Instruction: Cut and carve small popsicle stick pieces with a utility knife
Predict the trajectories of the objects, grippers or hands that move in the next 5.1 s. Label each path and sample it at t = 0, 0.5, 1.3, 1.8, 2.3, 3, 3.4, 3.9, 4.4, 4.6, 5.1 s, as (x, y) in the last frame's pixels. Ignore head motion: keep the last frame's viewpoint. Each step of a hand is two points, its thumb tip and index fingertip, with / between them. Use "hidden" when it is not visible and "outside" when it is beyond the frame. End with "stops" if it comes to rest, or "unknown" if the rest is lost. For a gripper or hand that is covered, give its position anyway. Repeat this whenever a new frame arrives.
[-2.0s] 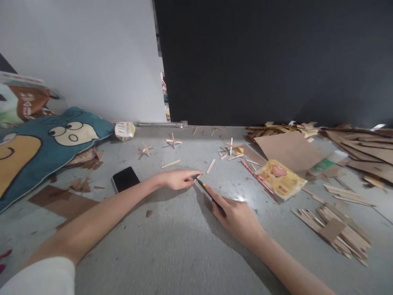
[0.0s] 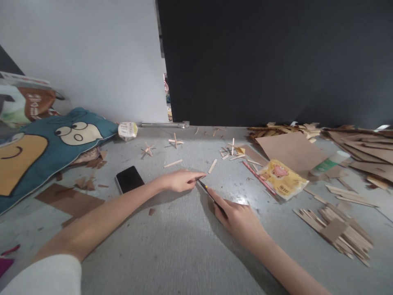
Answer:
yellow and black utility knife: (212, 199) (210, 196) (209, 193) (210, 195) (213, 199) (211, 195) (216, 194) (227, 191) stops
small popsicle stick piece: (200, 179) (199, 177) (199, 176) (199, 176) (199, 178) (198, 176) (198, 178) (207, 167) (209, 165) (209, 165) (206, 161)
left hand: (193, 183)/(206, 175) (192, 183)/(206, 175) (192, 184)/(206, 175) (192, 183)/(206, 174) (192, 183)/(206, 175) (192, 185)/(206, 175) (193, 184)/(207, 176) (204, 174)/(209, 175) (203, 171)/(208, 174) (203, 170)/(208, 173) (205, 165)/(210, 161)
right hand: (218, 203)/(207, 188) (216, 202)/(206, 187) (215, 201)/(205, 186) (216, 202)/(206, 187) (217, 203)/(207, 188) (215, 201)/(205, 184) (219, 201)/(211, 183) (228, 200)/(223, 181) (230, 202)/(225, 181) (229, 203)/(225, 182) (229, 200)/(232, 176)

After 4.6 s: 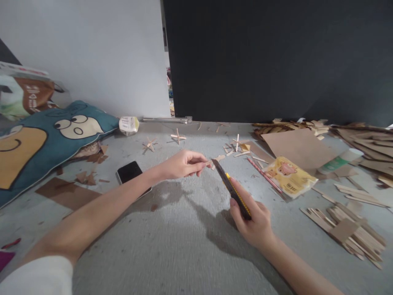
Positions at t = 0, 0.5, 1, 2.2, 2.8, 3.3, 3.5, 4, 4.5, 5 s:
yellow and black utility knife: (232, 189) (231, 186) (235, 186) (227, 189) (224, 195) (225, 199) (221, 201) (219, 212) stops
small popsicle stick piece: (214, 161) (211, 157) (214, 156) (206, 169) (207, 177) (198, 186) (195, 189) stops
left hand: (207, 166)/(212, 169) (210, 161)/(215, 157) (211, 159)/(213, 154) (204, 168)/(202, 178) (203, 181)/(200, 182) (190, 189)/(186, 198) (190, 193)/(187, 198) (190, 197)/(202, 191) (193, 198)/(201, 193) (193, 205)/(197, 194)
right hand: (234, 201)/(230, 179) (234, 197)/(238, 173) (233, 197)/(236, 174) (229, 197)/(223, 178) (228, 200)/(219, 186) (230, 204)/(220, 189) (227, 207)/(216, 192) (224, 217)/(210, 201) (224, 218)/(209, 202) (222, 218)/(207, 199)

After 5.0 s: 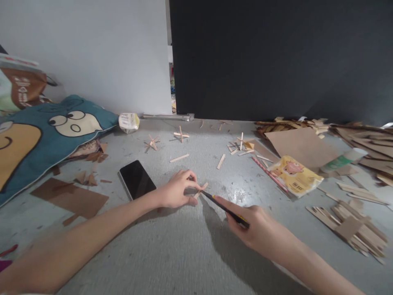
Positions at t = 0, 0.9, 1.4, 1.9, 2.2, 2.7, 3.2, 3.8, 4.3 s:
yellow and black utility knife: (225, 210) (220, 198) (221, 198) (221, 198) (221, 198) (225, 203) (227, 204) (227, 206) (224, 202)
left hand: (199, 205)/(202, 194) (200, 205)/(208, 186) (202, 206)/(206, 189) (202, 205)/(208, 189) (203, 205)/(210, 189) (207, 210)/(211, 189) stops
right hand: (230, 218)/(214, 199) (234, 203)/(208, 194) unknown

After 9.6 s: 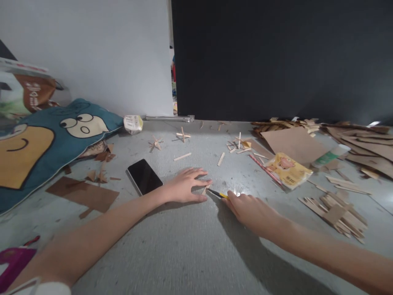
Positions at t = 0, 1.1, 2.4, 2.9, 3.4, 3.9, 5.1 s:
yellow and black utility knife: (225, 197) (236, 178) (230, 179) (227, 181) (227, 181) (231, 174) (238, 162)
small popsicle stick piece: (205, 190) (199, 179) (208, 168) (210, 168) (210, 169) (219, 167) (222, 174)
left hand: (208, 202)/(213, 184) (202, 189)/(197, 187) (212, 172)/(212, 172) (215, 173)/(215, 174) (211, 174)/(214, 171) (216, 180)/(219, 176) (220, 181)/(217, 184)
right hand: (227, 200)/(233, 203) (236, 184)/(240, 190) (232, 180)/(222, 173) (230, 183)/(219, 176) (229, 183)/(219, 177) (231, 178)/(223, 172) (229, 168)/(229, 171)

